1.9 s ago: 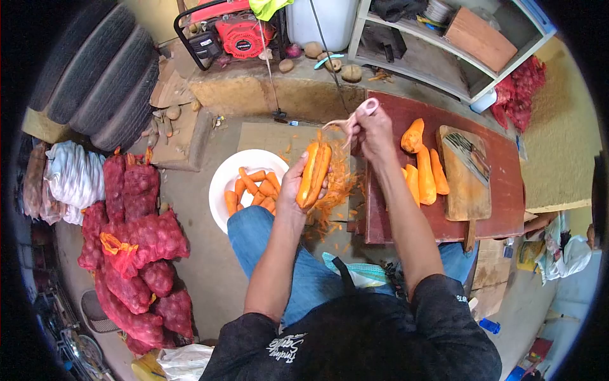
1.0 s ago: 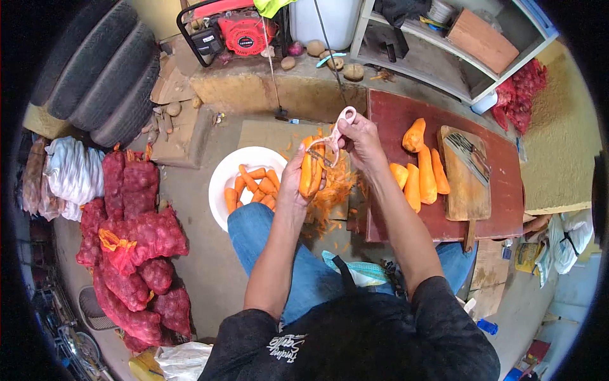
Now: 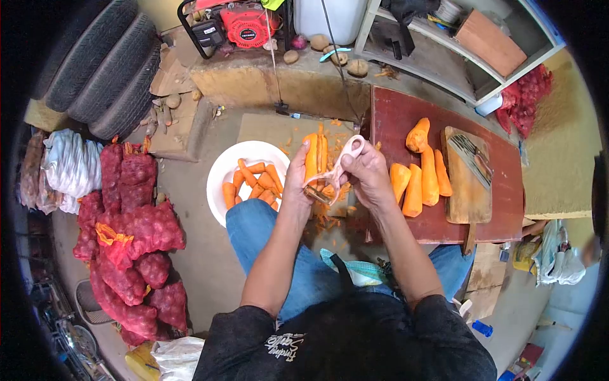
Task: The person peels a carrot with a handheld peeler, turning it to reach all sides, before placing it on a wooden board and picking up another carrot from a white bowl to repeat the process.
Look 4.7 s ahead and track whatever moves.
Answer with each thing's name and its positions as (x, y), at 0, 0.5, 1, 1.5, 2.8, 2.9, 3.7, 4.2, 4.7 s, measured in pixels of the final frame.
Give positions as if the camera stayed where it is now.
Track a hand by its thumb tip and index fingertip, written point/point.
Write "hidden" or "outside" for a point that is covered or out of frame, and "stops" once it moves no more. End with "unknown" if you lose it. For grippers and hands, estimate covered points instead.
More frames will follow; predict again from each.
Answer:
pink Y-shaped peeler: (337, 171) (383, 138) (359, 160) (353, 124) (353, 128) (353, 126) (329, 168) (358, 115) (347, 125)
left hand: (306, 136)/(325, 139) (306, 144)/(326, 147) (305, 142)/(321, 144) (307, 144)/(321, 141) (320, 148)/(327, 141) (319, 149)/(326, 142) (300, 142)/(321, 145) (303, 144)/(323, 149) (299, 147)/(318, 150)
right hand: (347, 153)/(349, 151) (394, 128)/(396, 132) (369, 144)/(370, 144) (361, 108)/(363, 111) (361, 110)/(363, 113) (361, 109)/(362, 113) (339, 152)/(338, 148) (366, 100)/(368, 103) (355, 110)/(357, 112)

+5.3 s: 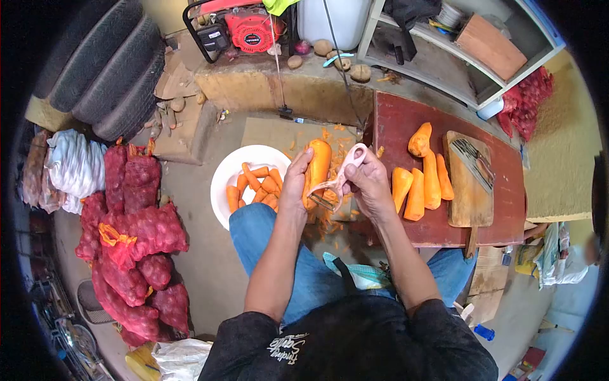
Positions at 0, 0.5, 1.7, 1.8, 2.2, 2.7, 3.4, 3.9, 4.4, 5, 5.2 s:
pink Y-shaped peeler: (339, 180) (359, 131) (339, 178) (344, 161) (350, 164) (340, 141) (360, 168) (345, 165) (365, 139) (364, 141) (381, 129)
large thick carrot: (317, 172) (314, 172) (314, 172) (313, 176) (311, 173) (315, 179) (317, 170) (322, 174) (322, 173) (334, 171) (333, 169)
left hand: (308, 149)/(318, 149) (298, 150)/(317, 150) (305, 146)/(321, 153) (304, 149)/(322, 156) (298, 146)/(318, 154) (304, 151)/(321, 154) (314, 147)/(309, 140) (308, 143)/(325, 148) (333, 159)/(326, 148) (343, 181)/(333, 154) (342, 178)/(332, 150)
right hand: (349, 165)/(349, 162) (367, 117)/(369, 119) (348, 164)/(349, 159) (353, 144)/(355, 142) (360, 149)/(361, 147) (349, 124)/(349, 125) (372, 152)/(371, 151) (356, 147)/(354, 149) (376, 122)/(374, 125) (373, 122)/(374, 123) (389, 113)/(389, 115)

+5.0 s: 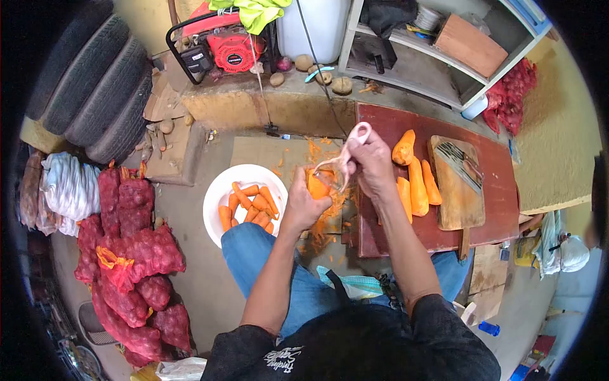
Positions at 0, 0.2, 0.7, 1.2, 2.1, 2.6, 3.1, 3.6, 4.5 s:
pink Y-shaped peeler: (344, 157) (361, 143) (345, 156) (352, 149) (343, 155) (347, 144) (344, 151) (340, 159) (365, 160)
large thick carrot: (318, 188) (317, 186) (320, 189) (321, 190) (313, 192) (311, 198) stops
left hand: (327, 197)/(316, 172) (326, 194)/(314, 167) (326, 198)/(313, 173) (327, 200)/(312, 178) (324, 197)/(312, 176) (324, 202)/(319, 179) (323, 202)/(315, 180) (319, 202)/(321, 179) (314, 186)/(309, 165)
right hand: (351, 138)/(352, 138) (368, 126)/(368, 128) (354, 142)/(356, 143) (353, 136)/(356, 133) (351, 137)/(353, 137) (356, 128)/(357, 130) (353, 134)/(354, 135) (354, 137)/(352, 141) (379, 142)/(378, 142)

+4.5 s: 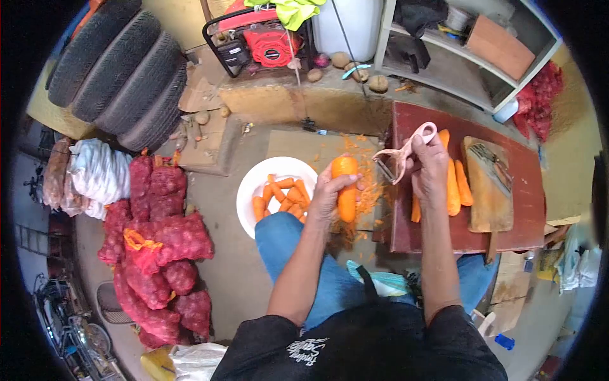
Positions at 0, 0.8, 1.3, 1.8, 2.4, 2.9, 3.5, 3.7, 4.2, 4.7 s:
pink Y-shaped peeler: (403, 153) (382, 152) (387, 142) (379, 192) (397, 188) (416, 185) (402, 167) (395, 186) (384, 200) (410, 185)
large thick carrot: (345, 189) (343, 189) (343, 190) (336, 180) (337, 181) (359, 195) (357, 192) (345, 186) (352, 177) (374, 171)
left hand: (353, 177)/(348, 158) (348, 176)/(352, 162) (343, 172)/(356, 159) (331, 163)/(344, 157) (343, 170)/(339, 141) (370, 210)/(371, 147) (374, 198)/(364, 151) (353, 166)/(345, 155) (336, 163)/(333, 161) (372, 175)/(370, 173)
right hand: (417, 136)/(416, 137) (396, 135)/(394, 139) (400, 130)/(398, 132) (395, 177)/(391, 173) (412, 172)/(408, 169) (435, 170)/(430, 168) (414, 154)/(414, 154) (403, 169)/(399, 166) (395, 181)/(386, 174) (426, 166)/(412, 158)

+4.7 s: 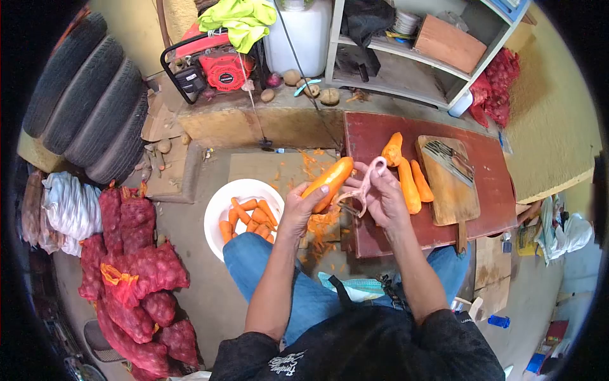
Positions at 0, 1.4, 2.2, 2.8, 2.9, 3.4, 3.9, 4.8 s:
pink Y-shaped peeler: (363, 190) (410, 243) (411, 241) (412, 242) (412, 242) (412, 242) (410, 241) (414, 235)
large thick carrot: (328, 183) (377, 156) stops
left hand: (325, 187)/(324, 185) (365, 174)/(370, 157) (361, 170)/(354, 159) (369, 197)/(361, 176) (368, 198)/(360, 175) (331, 190)/(338, 174) (229, 197)/(226, 180) (265, 236)/(259, 235)
right hand: (376, 170)/(362, 165) (417, 228)/(411, 228) (417, 222)/(412, 222) (419, 225)/(414, 224) (420, 225)/(415, 224) (420, 226)/(414, 223) (419, 223)/(413, 221) (421, 219)/(411, 214)

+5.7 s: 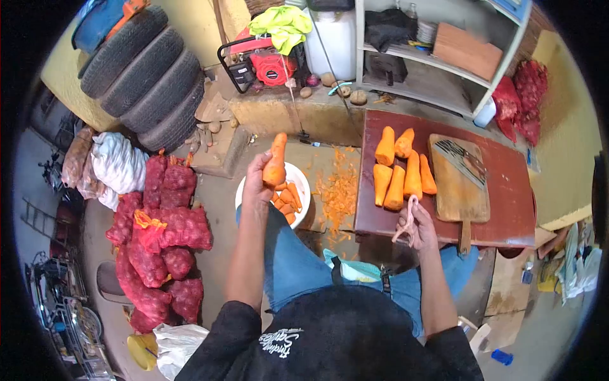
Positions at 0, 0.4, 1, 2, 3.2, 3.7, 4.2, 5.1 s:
pink Y-shaped peeler: (408, 224) (412, 226) (324, 154) (334, 133) (343, 117) (345, 122) (328, 136) (333, 138)
tapered carrot: (275, 161) (292, 153) (314, 152) (304, 146) (308, 153) (308, 153) (314, 153) (315, 153)
left hand: (267, 154)/(275, 151) (284, 145)/(295, 147) (306, 145)/(316, 144) (299, 140)/(307, 141) (300, 143)/(312, 147) (300, 143)/(312, 147) (305, 142)/(317, 145) (308, 141)/(319, 145)
right hand: (415, 205)/(411, 205) (421, 209)/(415, 210) (333, 137)/(333, 142) (344, 114)/(342, 120) (351, 101)/(351, 106) (355, 106)/(354, 110) (333, 118)/(334, 121) (339, 121)/(340, 127)

